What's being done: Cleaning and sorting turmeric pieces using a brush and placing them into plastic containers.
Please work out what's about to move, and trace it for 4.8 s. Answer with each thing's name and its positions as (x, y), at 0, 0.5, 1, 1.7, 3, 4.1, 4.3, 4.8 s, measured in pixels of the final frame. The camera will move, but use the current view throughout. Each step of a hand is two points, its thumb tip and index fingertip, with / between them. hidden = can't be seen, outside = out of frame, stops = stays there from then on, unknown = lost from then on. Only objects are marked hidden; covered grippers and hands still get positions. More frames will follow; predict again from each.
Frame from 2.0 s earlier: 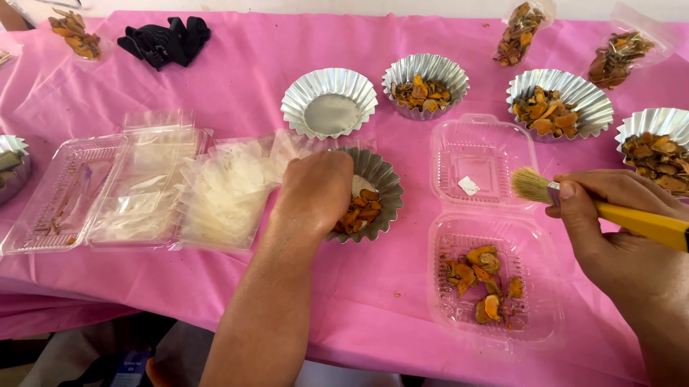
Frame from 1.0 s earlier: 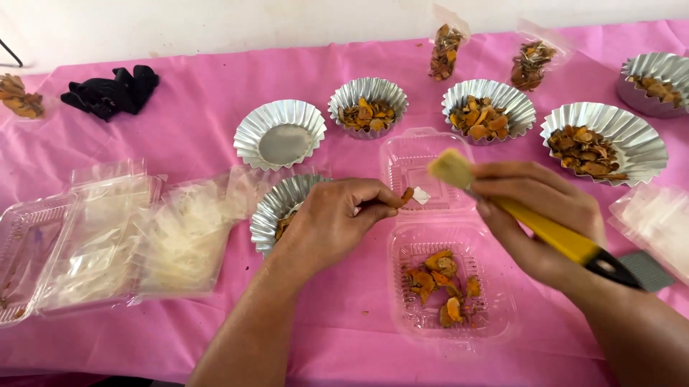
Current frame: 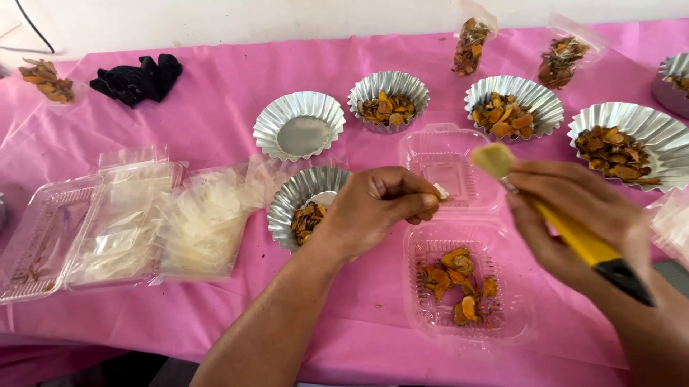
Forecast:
yellow-handled brush: (560, 221) (556, 219) (549, 221) (546, 230) (531, 245) (533, 240) (613, 207) (571, 207)
small dried turmeric slice: hidden hidden hidden (355, 174) (477, 209) (441, 193) (469, 240) hidden
left hand: (435, 204)/(439, 202) (385, 222)/(394, 228) (299, 204)/(311, 210) (347, 179)/(360, 172) (463, 223)/(467, 182) (439, 199)/(447, 186) (464, 242)/(471, 239) (336, 232)/(349, 248)
right hand: (509, 200)/(507, 190) (509, 189)/(510, 185) (502, 190)/(502, 187) (496, 212)/(494, 197) (484, 221)/(484, 209) (499, 225)/(490, 210) (556, 176)/(551, 165) (532, 182)/(525, 176)

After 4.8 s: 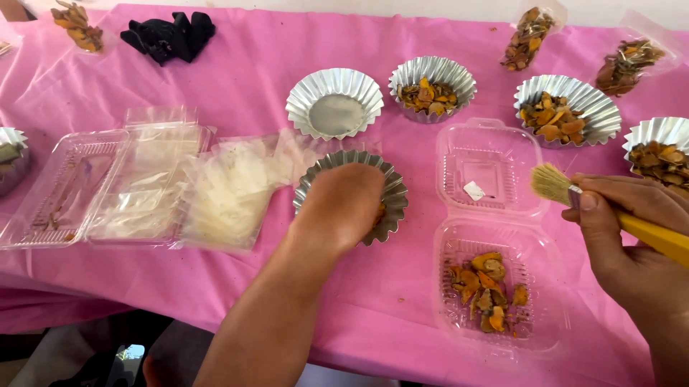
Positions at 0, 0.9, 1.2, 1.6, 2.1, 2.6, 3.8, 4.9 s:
yellow-handled brush: (630, 223) (621, 231) (620, 232) (621, 233) (623, 239) (625, 276) (620, 242) (624, 221)
small dried turmeric slice: hidden hidden (366, 175) (370, 165) (399, 178) (432, 192) (483, 204) hidden
left hand: (364, 218)/(376, 236) (337, 194)/(353, 196) (346, 182)/(356, 187) (352, 173)/(366, 177) (353, 163)/(352, 173) (429, 193)/(437, 168) (480, 200)/(495, 136) (342, 212)/(358, 220)
right hand: (588, 190)/(580, 183) (578, 196)/(570, 188) (575, 196)/(571, 188) (578, 195)/(571, 191) (574, 199)/(568, 190) (563, 242)/(555, 223) (549, 226)/(537, 220) (576, 195)/(566, 193)

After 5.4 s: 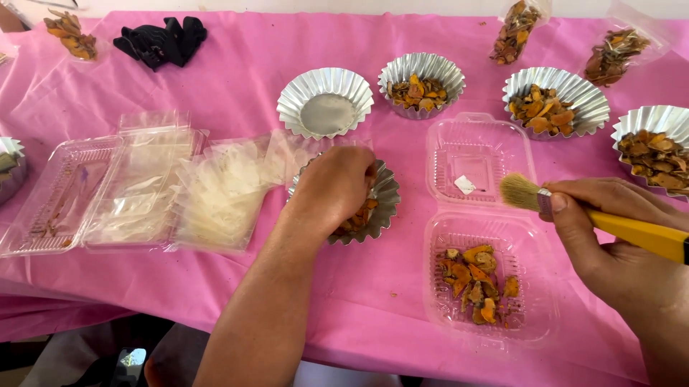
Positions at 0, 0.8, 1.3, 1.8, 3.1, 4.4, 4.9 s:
yellow-handled brush: (605, 221) (561, 271) (543, 239) (544, 228) (594, 233) (575, 233) (578, 230)
curled dried turmeric slice: hidden (450, 173) (495, 203) (505, 202) (487, 215) hidden hidden
left hand: (347, 185)/(362, 193) (448, 174)/(456, 173) (487, 203)/(496, 196) (500, 212)/(507, 201) (477, 222)/(488, 224) (319, 212)/(337, 203) (322, 194)/(337, 192)
right hand: (557, 190)/(548, 187) (507, 239)/(504, 218) (499, 227)/(503, 211) (535, 217)/(525, 194) (553, 210)/(534, 207) (547, 208)/(527, 209) (547, 204)/(531, 206)

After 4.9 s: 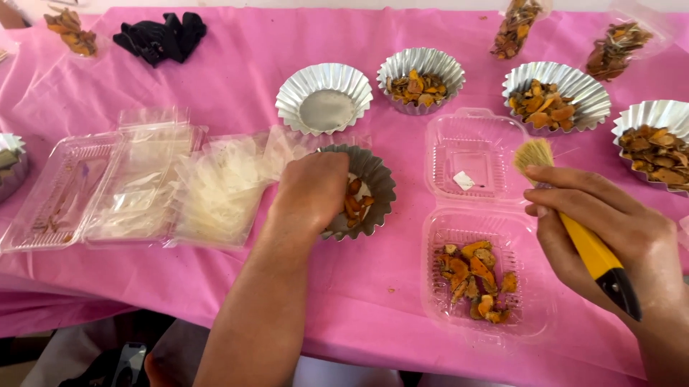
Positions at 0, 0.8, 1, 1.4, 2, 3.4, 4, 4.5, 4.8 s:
yellow-handled brush: (574, 227) (531, 246) (574, 244) (555, 222) (553, 237) (607, 214) (589, 211) (582, 219) (582, 222)
broad dried turmeric slice: hidden (441, 182) (455, 182) (478, 191) (489, 190) (485, 199) (473, 302) stops
left hand: (320, 191)/(335, 189) (431, 189)/(452, 168) (434, 184)/(454, 161) (460, 190)/(480, 158) (484, 204)/(484, 173) (474, 202)/(487, 205) (334, 189)/(346, 198) (342, 209)/(353, 207) (347, 177)/(357, 181)
right hand: (543, 201)/(527, 203) (496, 223)/(477, 213) (528, 228)/(515, 214) (509, 213)/(506, 186) (515, 211)/(515, 206) (560, 183)/(554, 183) (551, 183)/(546, 177) (544, 187)/(539, 188) (541, 191)/(536, 190)

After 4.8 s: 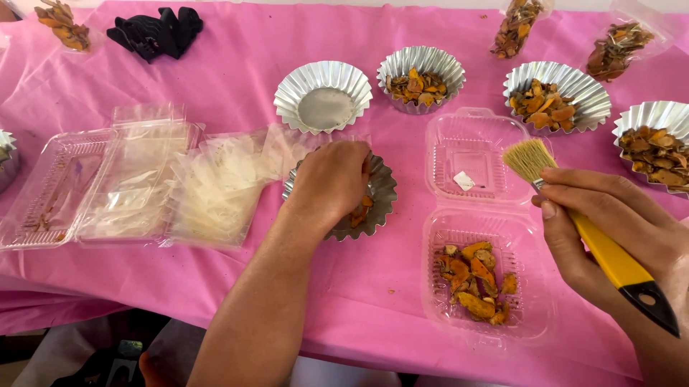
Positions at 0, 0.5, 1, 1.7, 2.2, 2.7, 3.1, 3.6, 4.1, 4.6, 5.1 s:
yellow-handled brush: (587, 228) (586, 230) (568, 242) (547, 237) (552, 250) (582, 266) (612, 240) (597, 230) (590, 247) (582, 252) (538, 242)
orange dried turmeric slice: hidden hidden (452, 187) (482, 205) (478, 200) (471, 187) hidden hidden hidden hidden hidden
orange dried turmeric slice: hidden hidden hidden hidden hidden hidden hidden hidden (389, 174) (450, 180) (494, 216)
left hand: (347, 178)/(357, 182) (330, 179)/(367, 176) (441, 189)/(445, 165) (481, 215)/(494, 185) (472, 197)/(476, 176) (466, 191)/(472, 160) (470, 275)/(483, 272) (344, 225)/(358, 221) (370, 178)/(380, 186) (445, 177)/(452, 178) (487, 221)/(495, 209)
right hand: (546, 196)/(540, 195) (546, 199)/(539, 197) (528, 223)/(519, 209) (507, 221)/(502, 209) (523, 242)/(519, 217) (541, 247)/(528, 236) (579, 213)/(575, 196) (566, 212)/(562, 197) (552, 222)/(543, 209) (533, 232)/(520, 222) (495, 231)/(495, 214)

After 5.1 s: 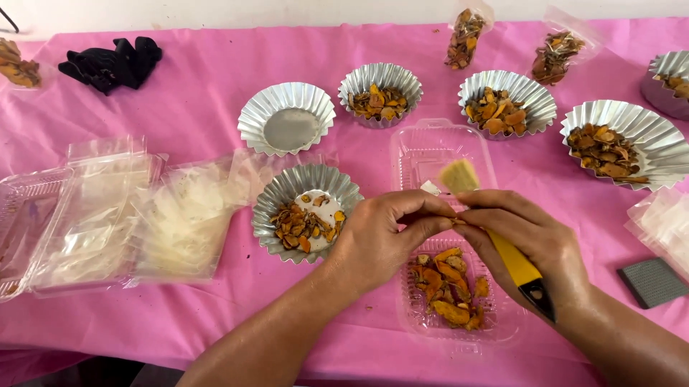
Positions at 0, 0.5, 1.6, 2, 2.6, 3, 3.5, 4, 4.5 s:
yellow-handled brush: (500, 242) (509, 232) (540, 224) (540, 222) (538, 228) (533, 230) (524, 236) (490, 283) (527, 272)
thin dried turmeric slice: hidden hidden hidden hidden hidden (331, 195) (335, 179) (405, 187) (416, 207)
left hand: (450, 226)/(456, 213) (442, 210)/(446, 204) (435, 265)/(446, 260) (306, 242)/(321, 243) (320, 222)/(328, 217) (318, 202)/(331, 201) (327, 174)/(333, 190) (404, 192)/(410, 200) (413, 200)/(417, 213)
right hand: (459, 234)/(457, 218) (488, 220)/(478, 206) (511, 198)/(498, 196) (505, 196)/(496, 192) (508, 202)/(494, 200) (504, 204)/(491, 201) (492, 216)/(479, 211) (469, 276)/(431, 253) (501, 282)/(516, 293)

